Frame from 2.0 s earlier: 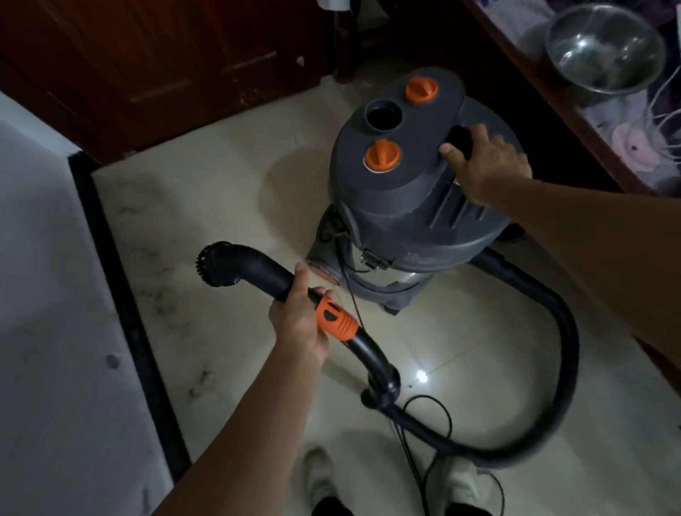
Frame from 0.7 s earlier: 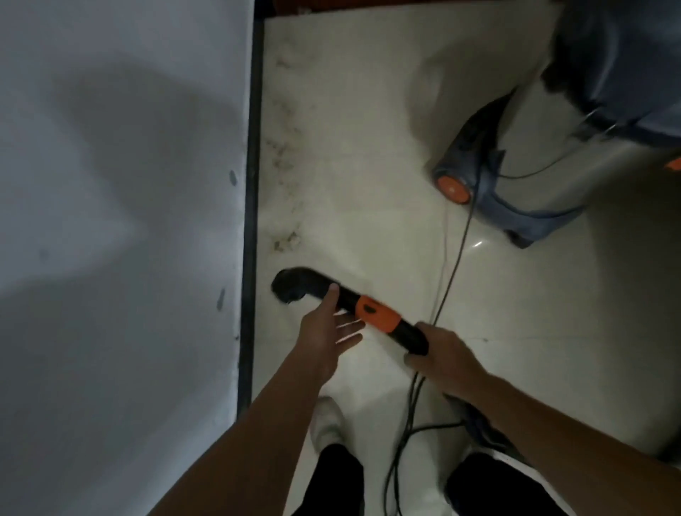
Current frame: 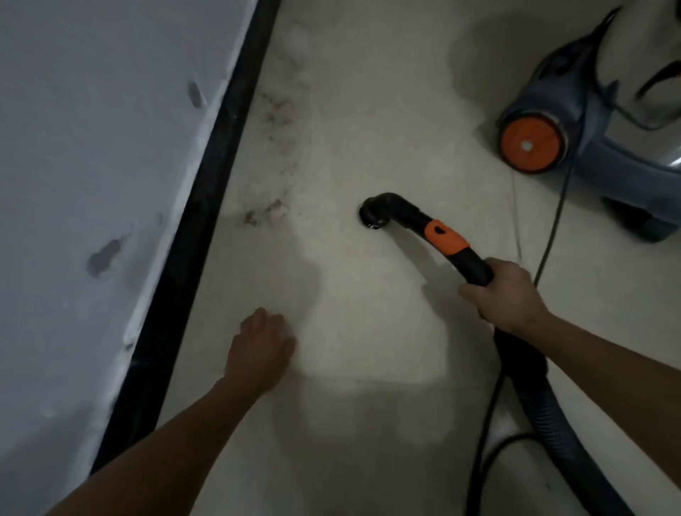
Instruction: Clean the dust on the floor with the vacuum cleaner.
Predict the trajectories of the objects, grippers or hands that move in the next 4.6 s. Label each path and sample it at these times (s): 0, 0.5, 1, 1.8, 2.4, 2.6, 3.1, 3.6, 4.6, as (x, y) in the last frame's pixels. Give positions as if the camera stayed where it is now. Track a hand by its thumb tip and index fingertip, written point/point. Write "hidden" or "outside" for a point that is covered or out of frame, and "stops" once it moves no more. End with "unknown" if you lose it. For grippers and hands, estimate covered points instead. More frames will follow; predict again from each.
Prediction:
black vacuum hose wand with orange collar and round brush: (446, 237) (422, 279) (474, 364) (453, 204) (360, 225) (363, 217) (324, 212) (295, 184) (367, 271)
left hand: (290, 337)/(279, 320) (289, 319)/(275, 294) (291, 328)/(277, 309) (283, 319)/(268, 303) (280, 320)/(268, 302) (279, 318)/(269, 303) (279, 318)/(269, 302) (280, 318)/(270, 299) (242, 367)/(236, 350)
right hand: (464, 291)/(472, 286) (449, 330)/(460, 322) (514, 428)/(523, 423) (457, 252)/(472, 247) (381, 272)/(386, 264) (382, 261)/(388, 255) (348, 255)/(350, 247) (314, 225)/(319, 218) (395, 325)/(393, 311)

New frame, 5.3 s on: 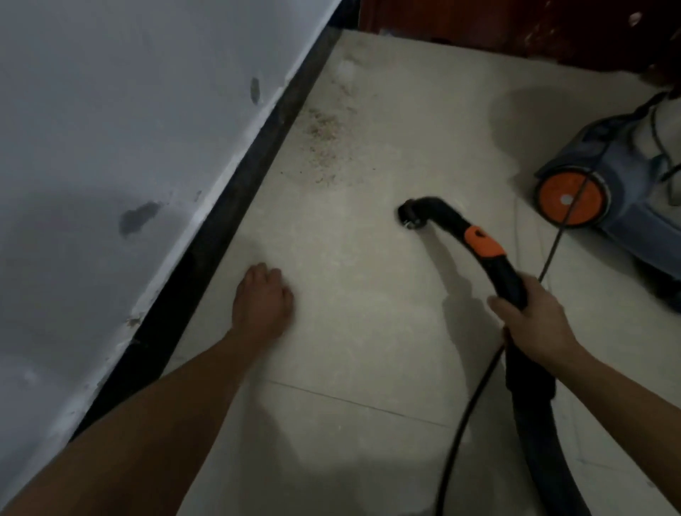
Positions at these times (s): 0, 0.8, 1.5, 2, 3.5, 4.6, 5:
black vacuum hose wand with orange collar and round brush: (483, 243) (442, 241) (440, 178) (404, 217) (361, 158) (445, 191) (453, 165)
left hand: (280, 291)/(272, 280) (302, 235)/(278, 225) (301, 233)/(277, 225) (303, 232)/(278, 225) (303, 231)/(279, 226) (305, 235)/(282, 224) (314, 180)/(295, 172)
right hand: (491, 298)/(502, 280) (455, 294)/(461, 268) (452, 226)/(463, 209) (422, 263)/(424, 236) (378, 200)/(384, 183) (461, 230)/(468, 226) (459, 206)/(468, 202)

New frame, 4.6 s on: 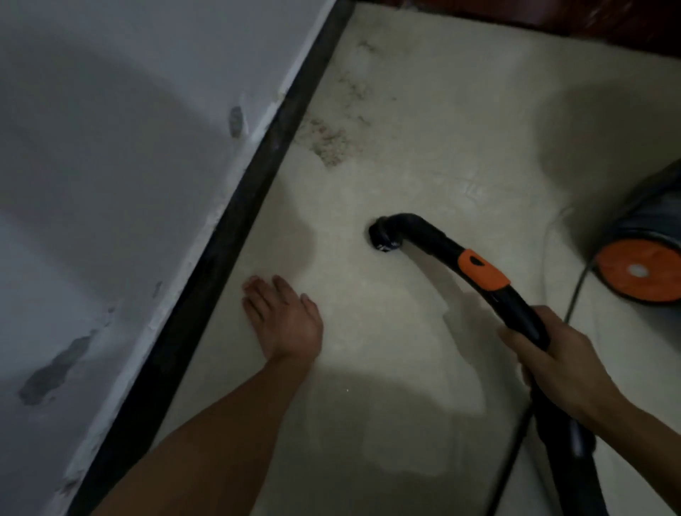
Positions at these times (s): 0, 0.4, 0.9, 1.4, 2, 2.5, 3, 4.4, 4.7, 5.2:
black vacuum hose wand with orange collar and round brush: (483, 270) (495, 228) (448, 143) (426, 168) (405, 131) (379, 104) (367, 157) (475, 119) (434, 118) (414, 99)
left hand: (302, 302)/(275, 284) (315, 225)/(293, 212) (316, 228)/(295, 217) (318, 225)/(295, 216) (319, 223)/(297, 217) (319, 225)/(296, 217) (318, 227)/(296, 218) (335, 180)/(314, 166) stops
right hand: (502, 332)/(511, 324) (499, 284)/(510, 277) (452, 187)/(461, 182) (438, 212)/(448, 197) (415, 174)/(426, 164) (390, 147)/(401, 141) (393, 199)/(395, 182) (477, 164)/(487, 159) (444, 163)/(451, 152) (423, 143)/(433, 134)

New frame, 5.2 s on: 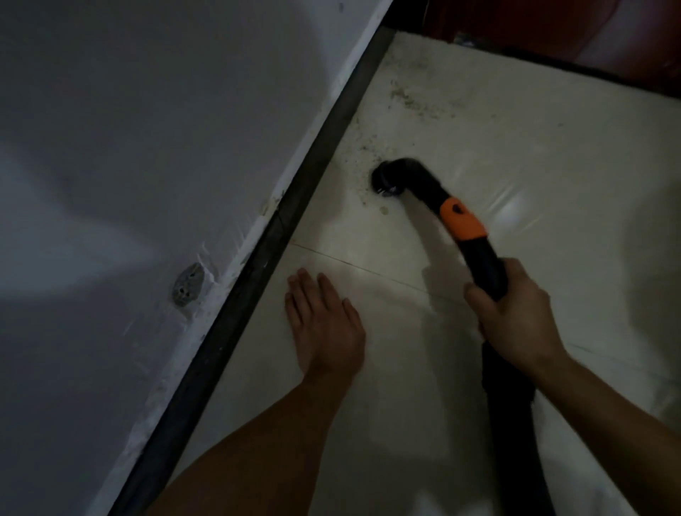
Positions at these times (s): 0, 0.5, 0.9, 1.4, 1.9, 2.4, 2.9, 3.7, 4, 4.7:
black vacuum hose wand with orange collar and round brush: (462, 219) (458, 179) (442, 154) (424, 151) (399, 253) (551, 308) (594, 204) (539, 131) (446, 133) (453, 92)
left hand: (341, 304)/(315, 280) (342, 304)/(316, 281) (342, 300)/(318, 282) (342, 300)/(317, 280) (340, 304)/(322, 285) (350, 355)/(324, 312) (385, 245)/(366, 214) (390, 218)/(360, 210) (391, 216)/(363, 207) (394, 217)/(368, 206)
right hand: (468, 288)/(483, 273) (460, 241)/(477, 231) (447, 212)/(464, 203) (437, 211)/(449, 199) (427, 320)/(433, 305) (566, 393)/(583, 378) (589, 271)/(608, 264) (535, 185)/(552, 178) (455, 185)/(468, 172) (455, 149)/(471, 139)

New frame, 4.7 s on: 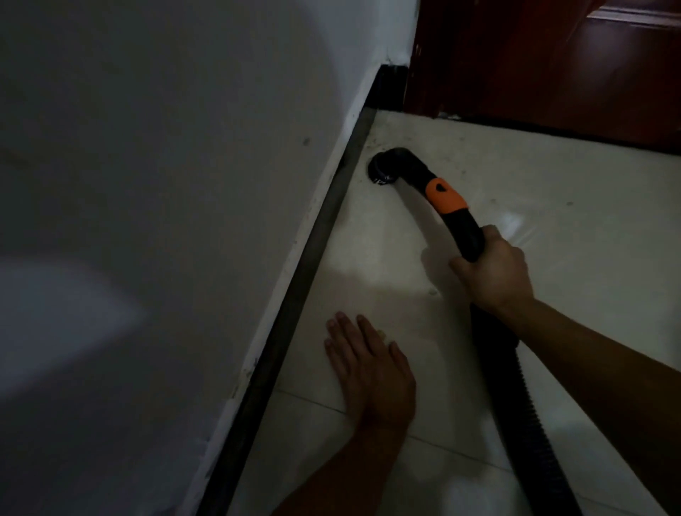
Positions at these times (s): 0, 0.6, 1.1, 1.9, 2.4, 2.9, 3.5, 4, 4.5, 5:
black vacuum hose wand with orange collar and round brush: (445, 197) (432, 262) (632, 281) (540, 148) (500, 215) (493, 170) (444, 125) (442, 165) (422, 147) (472, 139)
left hand: (393, 346)/(361, 325) (389, 347)/(357, 322) (389, 278)/(369, 254) (391, 278)/(368, 252) (392, 278)/(369, 252) (391, 276)/(369, 250) (392, 276)/(369, 249) (391, 275)/(368, 247) (391, 275)/(369, 248) (390, 279)/(368, 256)
right hand: (454, 259)/(471, 245) (461, 331)/(474, 311) (624, 359)/(646, 350) (538, 205)/(557, 194) (509, 278)/(521, 268) (497, 229)/(516, 218) (450, 176)/(468, 163) (462, 226)/(472, 210) (432, 195)/(449, 171) (494, 184)/(507, 147)

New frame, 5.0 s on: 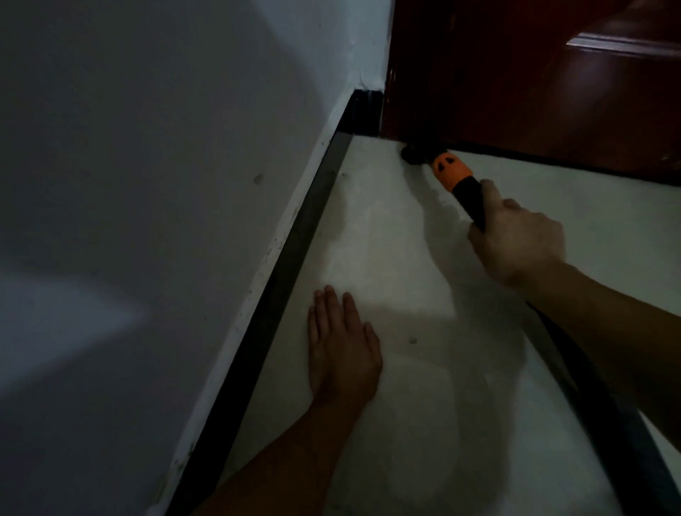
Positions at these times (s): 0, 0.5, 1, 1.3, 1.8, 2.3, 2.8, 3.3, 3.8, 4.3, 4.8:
black vacuum hose wand with orange collar and round brush: (451, 170) (517, 183) (565, 225) (599, 267) (579, 271) (418, 293) (421, 401) outside outside hidden hidden
left hand: (365, 325)/(341, 297) (365, 326)/(341, 297) (362, 328)/(341, 298) (364, 328)/(342, 301) (313, 444)/(291, 409) (312, 438)/(293, 397) (311, 438)/(294, 398) outside/(272, 515) outside outside unknown
right hand: (477, 220)/(489, 179) (511, 240)/(532, 217) (565, 296)/(588, 262) (582, 344)/(609, 311) (570, 349)/(600, 316) (434, 374)/(454, 321) (438, 506)/(459, 437) outside outside unknown

